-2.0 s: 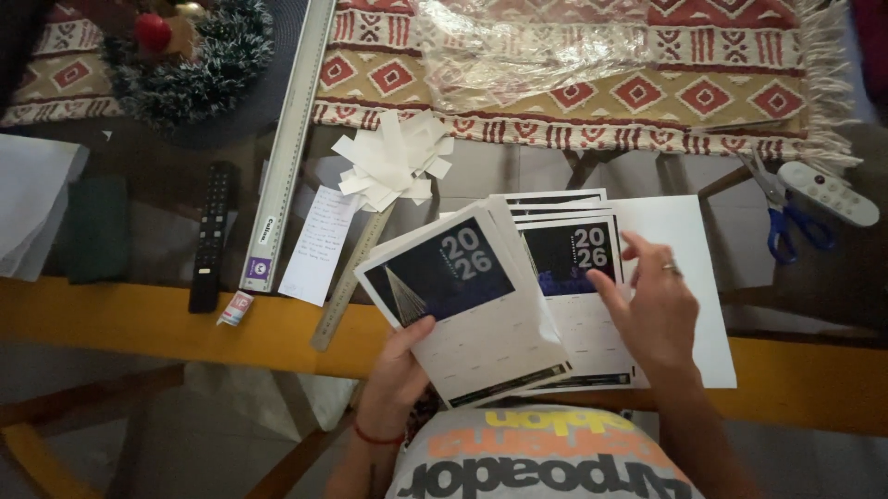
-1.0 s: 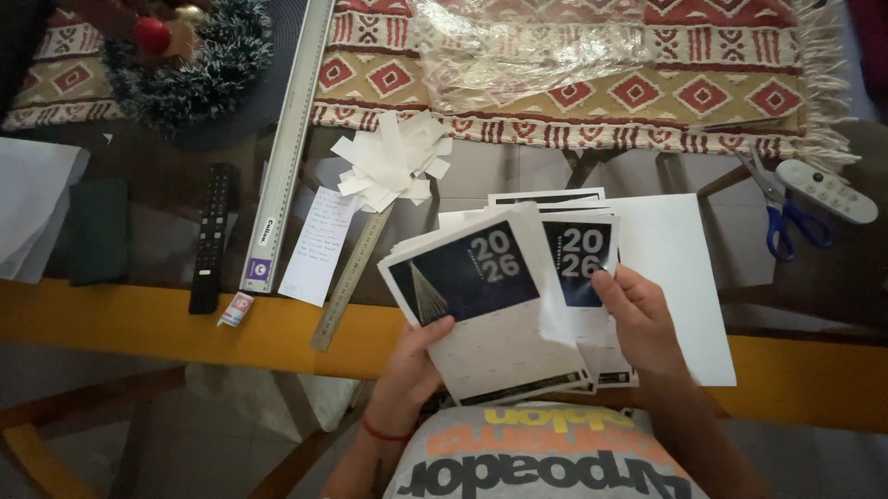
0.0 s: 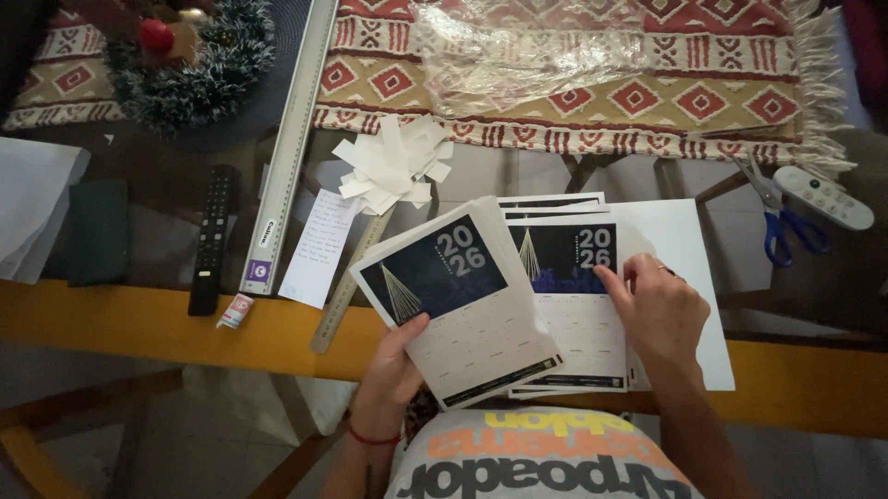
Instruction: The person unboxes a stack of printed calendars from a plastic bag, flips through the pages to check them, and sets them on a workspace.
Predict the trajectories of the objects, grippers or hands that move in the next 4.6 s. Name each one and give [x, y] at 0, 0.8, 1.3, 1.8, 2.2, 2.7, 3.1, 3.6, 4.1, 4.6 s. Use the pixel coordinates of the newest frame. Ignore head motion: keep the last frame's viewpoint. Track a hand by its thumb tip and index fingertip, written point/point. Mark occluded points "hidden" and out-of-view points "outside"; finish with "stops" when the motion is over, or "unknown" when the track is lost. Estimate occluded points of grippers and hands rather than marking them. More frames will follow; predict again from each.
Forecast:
stack of 2026 calendars: [455, 305] [465, 308] [499, 324] [503, 327] [498, 327] [487, 321] [482, 320] [439, 307] [453, 306] [489, 318]
2026 calendar sheet: [569, 302] [587, 302] [587, 302] [587, 302] [587, 302] hidden hidden hidden hidden hidden
2026 calendar sheet: hidden hidden hidden hidden hidden [580, 306] [577, 308] [567, 293] [577, 296] [577, 296]
left hand: [423, 310]/[440, 297] [433, 311]/[446, 299] [466, 321]/[475, 297] [470, 325]/[471, 300] [465, 325]/[464, 300] [455, 327]/[456, 300] [449, 329]/[452, 294] [399, 309]/[419, 299] [414, 311]/[432, 299] [448, 318]/[454, 296]
right hand: [606, 266]/[624, 283] [607, 270]/[634, 268] [572, 295]/[535, 293] [568, 297]/[566, 305] [584, 297]/[571, 323] [594, 286]/[585, 319] [598, 282]/[594, 318] [612, 265]/[614, 305] [603, 271]/[628, 252] [577, 297]/[540, 303]

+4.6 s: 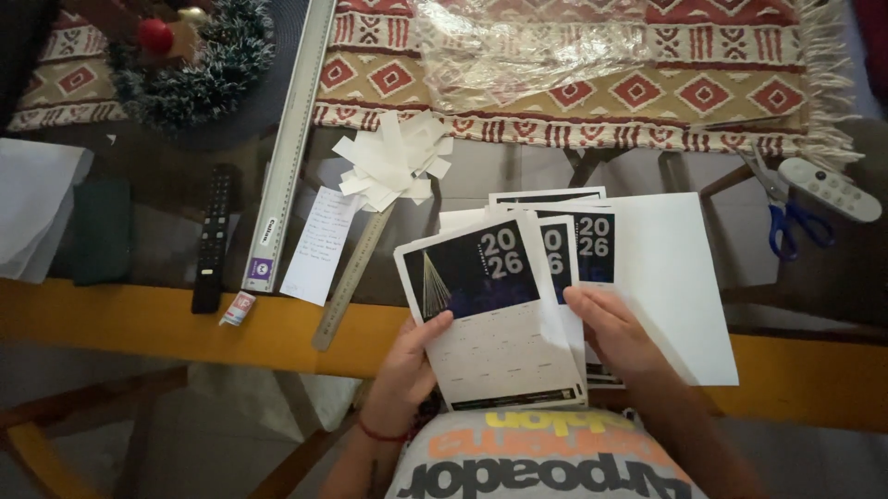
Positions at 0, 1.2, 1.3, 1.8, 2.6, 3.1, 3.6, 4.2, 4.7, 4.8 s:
stack of 2026 calendars: [490, 315] [441, 295] [436, 295] [454, 300] [493, 316] [442, 296] [448, 297] [500, 319] stops
2026 calendar sheet: hidden [578, 292] [574, 292] [572, 293] [596, 285] hidden hidden hidden hidden hidden
2026 calendar sheet: hidden hidden hidden hidden [575, 315] [577, 301] [565, 305] [594, 295] stops
left hand: [448, 315]/[454, 293] [410, 302]/[435, 289] [406, 304]/[430, 287] [426, 312]/[433, 283] [460, 328]/[470, 302] [415, 301]/[436, 289] [422, 307]/[431, 281] [464, 327]/[476, 310] stops
right hand: [578, 292]/[541, 299] [613, 264]/[605, 264] [611, 265]/[607, 257] [603, 270]/[633, 239] [575, 295]/[551, 293] [632, 271]/[617, 255] [598, 275]/[626, 242] [570, 281]/[537, 295] [578, 286]/[566, 268] [590, 282]/[567, 278]

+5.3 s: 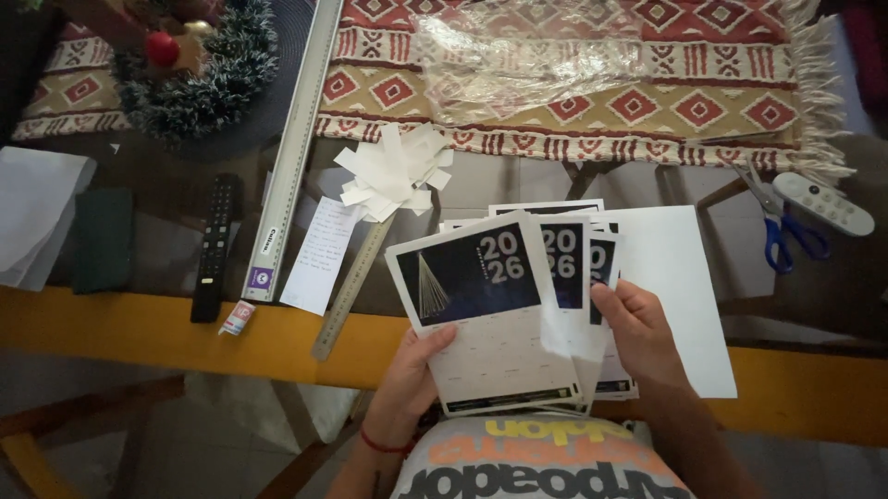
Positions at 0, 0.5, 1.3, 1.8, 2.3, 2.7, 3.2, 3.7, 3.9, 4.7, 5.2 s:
stack of 2026 calendars: [484, 316] [449, 306] [443, 306] [446, 305] [482, 320] [476, 315] [446, 308] [463, 312] [485, 322] [493, 328] [469, 313]
2026 calendar sheet: [591, 319] [580, 299] [563, 308] [579, 311] [579, 311] hidden hidden hidden hidden hidden hidden
2026 calendar sheet: [565, 308] [524, 278] [518, 279] [522, 279] [561, 313] [562, 307] [567, 305] [572, 307] [572, 307] hidden hidden
2026 calendar sheet: hidden hidden hidden hidden hidden hidden hidden hidden hidden [579, 324] [560, 312]
left hand: [452, 330]/[464, 306] [424, 319]/[437, 297] [416, 320]/[421, 287] [418, 319]/[421, 289] [450, 335]/[460, 309] [447, 332]/[454, 305] [421, 326]/[425, 291] [436, 332]/[446, 305] [452, 335]/[465, 312] [462, 340]/[473, 315] [438, 331]/[447, 302]
right hand: [597, 290]/[577, 284] [625, 270]/[607, 279] [604, 262]/[614, 290] [605, 264]/[619, 275] [586, 297]/[558, 300] [592, 296]/[577, 288] [594, 283]/[616, 301] [581, 293]/[590, 258] [578, 303]/[544, 281] [586, 298]/[567, 285] [589, 295]/[578, 294]

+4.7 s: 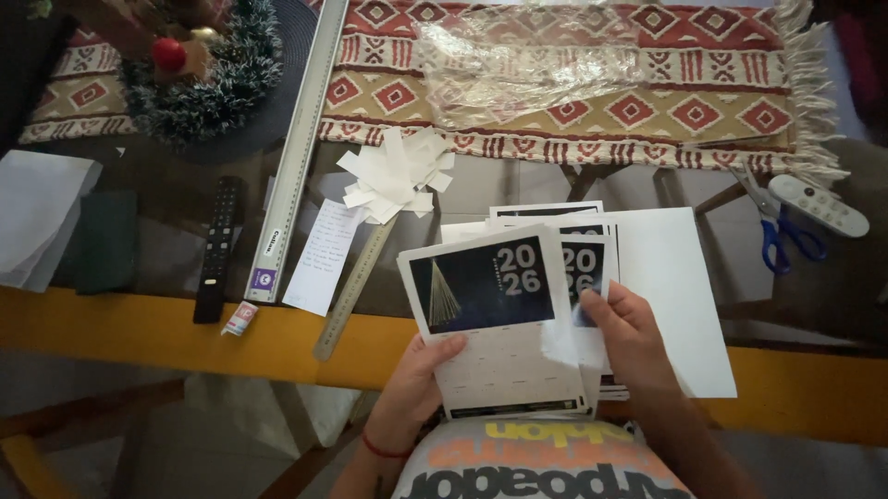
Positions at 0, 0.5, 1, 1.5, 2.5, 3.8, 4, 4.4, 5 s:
stack of 2026 calendars: [494, 326] [471, 311] [448, 306] [471, 312] [459, 308] [497, 327] [500, 328] [497, 331] [478, 320]
2026 calendar sheet: [580, 322] [561, 311] [563, 304] [566, 306] hidden hidden hidden hidden hidden
2026 calendar sheet: hidden hidden hidden hidden [562, 305] [588, 299] [588, 299] [588, 299] hidden
2026 calendar sheet: hidden hidden hidden hidden hidden hidden hidden [581, 324] [565, 313]
left hand: [464, 338]/[474, 314] [440, 329]/[448, 301] [424, 326]/[430, 296] [442, 329]/[451, 302] [432, 325]/[440, 297] [463, 338]/[475, 320] [466, 340]/[477, 322] [466, 341]/[474, 316] [448, 335]/[457, 313]
right hand: [586, 296]/[568, 283] [590, 294]/[579, 293] [595, 275]/[609, 285] [576, 296]/[568, 267] [604, 290]/[590, 290] [571, 301]/[540, 313] [570, 302]/[542, 307] [577, 305]/[560, 288] [599, 294]/[585, 296]

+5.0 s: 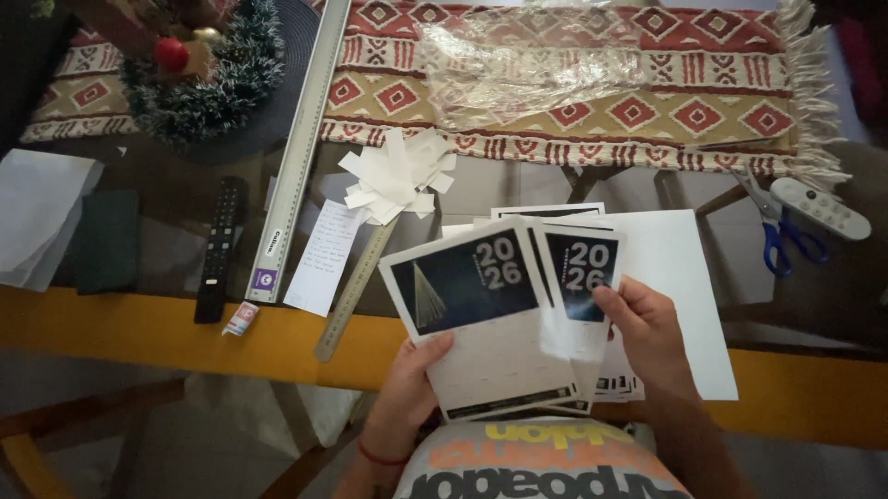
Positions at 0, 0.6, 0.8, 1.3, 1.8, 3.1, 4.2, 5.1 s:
stack of 2026 calendars: [480, 320] [453, 309] [459, 310] [482, 317] [503, 331] [450, 308] [497, 328] [433, 303]
2026 calendar sheet: [569, 313] [569, 304] [569, 306] [585, 305] [585, 305] hidden hidden hidden
2026 calendar sheet: hidden hidden hidden hidden hidden [570, 309] [589, 306] hidden
left hand: [450, 335]/[459, 313] [427, 329]/[435, 303] [430, 330]/[438, 306] [450, 332]/[459, 309] [469, 343]/[481, 323] [423, 326]/[428, 299] [465, 339]/[476, 314] [407, 321]/[413, 286]
right hand: [602, 294]/[588, 296] [607, 274]/[611, 281] [600, 275]/[621, 283] [586, 298]/[563, 280] [582, 307]/[556, 311] [599, 269]/[603, 275] [576, 304]/[552, 311] [623, 274]/[607, 280]

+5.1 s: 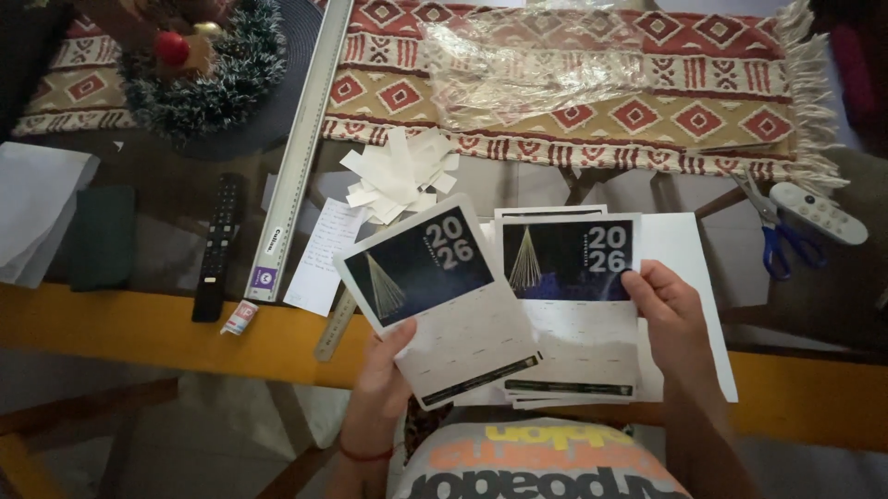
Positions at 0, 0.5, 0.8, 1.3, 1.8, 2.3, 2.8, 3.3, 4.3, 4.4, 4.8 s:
stack of 2026 calendars: [438, 304] [448, 304] [453, 305] [483, 316] [507, 329] [508, 333] [484, 318] [452, 306] [501, 331] stops
left hand: [413, 321]/[419, 285] [421, 324]/[424, 292] [424, 326]/[430, 295] [450, 330]/[461, 309] [474, 343]/[485, 323] [474, 344]/[488, 324] [453, 334]/[462, 314] [424, 324]/[429, 289] [465, 338]/[480, 324] [466, 340]/[484, 326] [473, 342]/[482, 317]
right hand: [630, 276]/[614, 282] [608, 278]/[624, 256] [605, 280]/[626, 273] [586, 302]/[569, 283] [581, 309]/[560, 321] [586, 309]/[564, 319] [605, 297]/[596, 297] [601, 286]/[619, 256] [571, 299]/[536, 301] [572, 300]/[539, 304] [577, 295]/[541, 297]

